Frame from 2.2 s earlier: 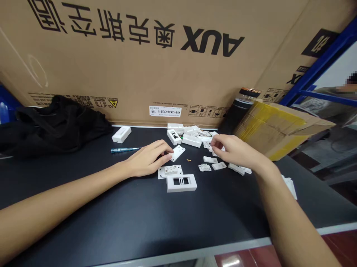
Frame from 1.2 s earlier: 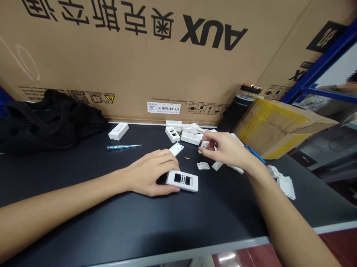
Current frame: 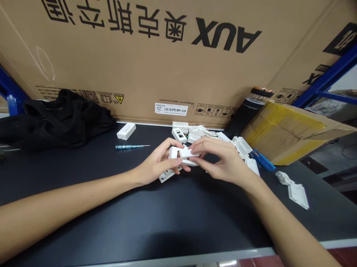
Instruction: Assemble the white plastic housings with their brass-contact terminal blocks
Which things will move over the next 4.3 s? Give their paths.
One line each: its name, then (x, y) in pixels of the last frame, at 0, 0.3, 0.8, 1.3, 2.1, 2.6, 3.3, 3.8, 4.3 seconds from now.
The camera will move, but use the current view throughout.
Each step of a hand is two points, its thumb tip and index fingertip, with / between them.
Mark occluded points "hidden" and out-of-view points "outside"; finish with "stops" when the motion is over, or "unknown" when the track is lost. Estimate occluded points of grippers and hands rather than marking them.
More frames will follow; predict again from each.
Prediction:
white plastic switch housing: (182, 157) (183, 154) (181, 153) (177, 154) (177, 156) (177, 155) (178, 150) stops
white plastic rocker cover: (189, 152) (190, 150) (194, 140) (185, 148) (178, 150) (178, 152) (179, 147) stops
left hand: (185, 158)/(182, 149) (180, 151)/(180, 147) (180, 146)/(179, 148) (177, 140)/(177, 148) (178, 150)/(180, 148) (177, 141)/(178, 147) (180, 150)/(178, 144) (183, 156)/(182, 144) (185, 158)/(182, 145)
right hand: (194, 158)/(192, 156) (195, 155)/(193, 155) (198, 148)/(198, 144) (192, 153)/(188, 153) (182, 159)/(180, 155) (184, 159)/(182, 154) (184, 153)/(183, 142) (184, 158)/(184, 144) (183, 158)/(187, 148)

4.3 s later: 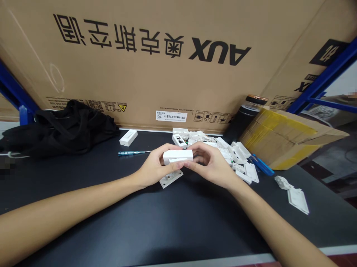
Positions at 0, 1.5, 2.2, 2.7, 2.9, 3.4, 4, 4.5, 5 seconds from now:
white plastic switch housing: (178, 158) (172, 157) (170, 160) stops
white plastic rocker cover: (178, 154) (171, 155) (169, 158) stops
left hand: (184, 164)/(182, 152) (180, 160)/(173, 151) (177, 161)/(170, 154) (178, 161)/(171, 154) (179, 161)/(172, 154) (178, 163)/(173, 155) (181, 167)/(173, 158) stops
right hand: (183, 165)/(186, 155) (196, 168)/(195, 168) (208, 154)/(204, 147) (210, 154)/(209, 152) (212, 155)/(210, 155) (211, 155)/(209, 155) (213, 155)/(208, 153) (210, 155)/(207, 153) (210, 157)/(206, 156)

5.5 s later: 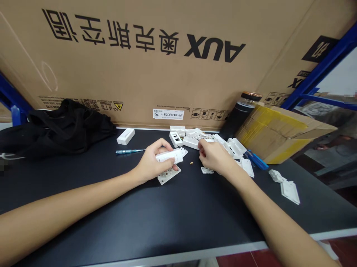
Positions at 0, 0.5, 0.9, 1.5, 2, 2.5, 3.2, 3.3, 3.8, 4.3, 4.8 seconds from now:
left hand: (177, 161)/(169, 152) (179, 155)/(173, 150) (178, 159)/(178, 147) (179, 161)/(178, 147) (180, 161)/(179, 148) (181, 161)/(179, 149) (181, 165)/(179, 157) (181, 165)/(178, 158) (180, 155)/(174, 152) (180, 157)/(173, 151) (178, 154)/(171, 150)
right hand: (205, 153)/(199, 151) (187, 153)/(194, 152) (183, 157)/(188, 157) (185, 156)/(184, 155) (184, 158)/(184, 156) (184, 155)/(186, 153) (179, 167)/(179, 152) (179, 169)/(179, 154) (182, 162)/(180, 149) (187, 151)/(185, 150) (201, 138)/(200, 147)

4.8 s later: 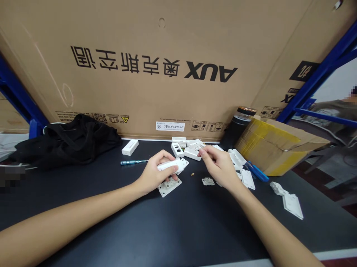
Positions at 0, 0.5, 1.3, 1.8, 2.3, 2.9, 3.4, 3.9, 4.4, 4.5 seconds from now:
left hand: (180, 166)/(173, 162) (180, 170)/(175, 164) (182, 171)/(170, 165) (179, 175)/(171, 164) (177, 179)/(170, 168) (177, 178)/(169, 167) (173, 176)/(168, 164) stops
right hand: (200, 150)/(200, 159) (206, 158)/(208, 164) (206, 164)/(204, 169) (207, 162)/(201, 163) (207, 162)/(200, 163) (207, 162)/(201, 165) stops

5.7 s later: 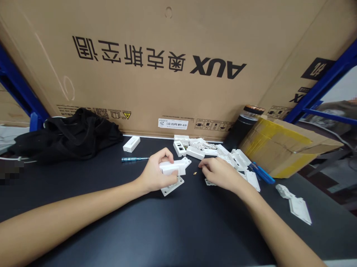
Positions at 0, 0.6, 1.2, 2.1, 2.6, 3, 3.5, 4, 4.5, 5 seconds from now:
white plastic switch housing: (173, 169) (172, 169) (176, 172) (196, 156) (191, 159) (190, 166) (182, 169) stops
white plastic rocker cover: (172, 169) (171, 169) (175, 171) (196, 154) (191, 157) (192, 164) (185, 169) (184, 170) (182, 173) (181, 172)
white terminal base plate with brass contacts: (172, 186) (172, 186) (172, 186) (172, 184) (176, 189) (176, 171) (174, 169) (174, 169) hidden hidden
left hand: (178, 175)/(170, 164) (176, 175)/(170, 164) (181, 175)/(176, 164) (180, 181)/(177, 169) (171, 196)/(180, 176) (174, 177)/(175, 162) (175, 180)/(175, 157) (176, 179)/(176, 157) (177, 179)/(185, 162) (175, 178)/(173, 168)
right hand: (206, 168)/(199, 170) (206, 168)/(200, 170) (185, 179)/(178, 165) (202, 165)/(203, 157) (198, 167)/(199, 159) (196, 176)/(196, 166) (189, 180)/(188, 172) (189, 180)/(185, 175) (187, 182)/(185, 178) (185, 175)/(186, 175)

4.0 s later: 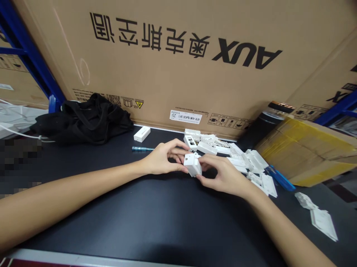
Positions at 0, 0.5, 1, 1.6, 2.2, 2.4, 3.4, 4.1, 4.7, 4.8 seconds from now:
left hand: (187, 174)/(188, 151) (189, 173)/(198, 157) (187, 173)/(185, 162) (190, 175)/(190, 157) (189, 174)/(190, 157) (189, 173)/(189, 157) (188, 164)/(187, 152) (191, 172)/(190, 156) (190, 169)/(189, 155) (190, 169)/(188, 156)
right hand: (200, 176)/(196, 171) (198, 178)/(196, 174) (197, 170)/(198, 171) (198, 176)/(210, 174) (199, 170)/(205, 176) (198, 169)/(204, 174) (200, 166)/(207, 176) (197, 167)/(207, 176) (199, 169)/(209, 174) (209, 160)/(217, 167)

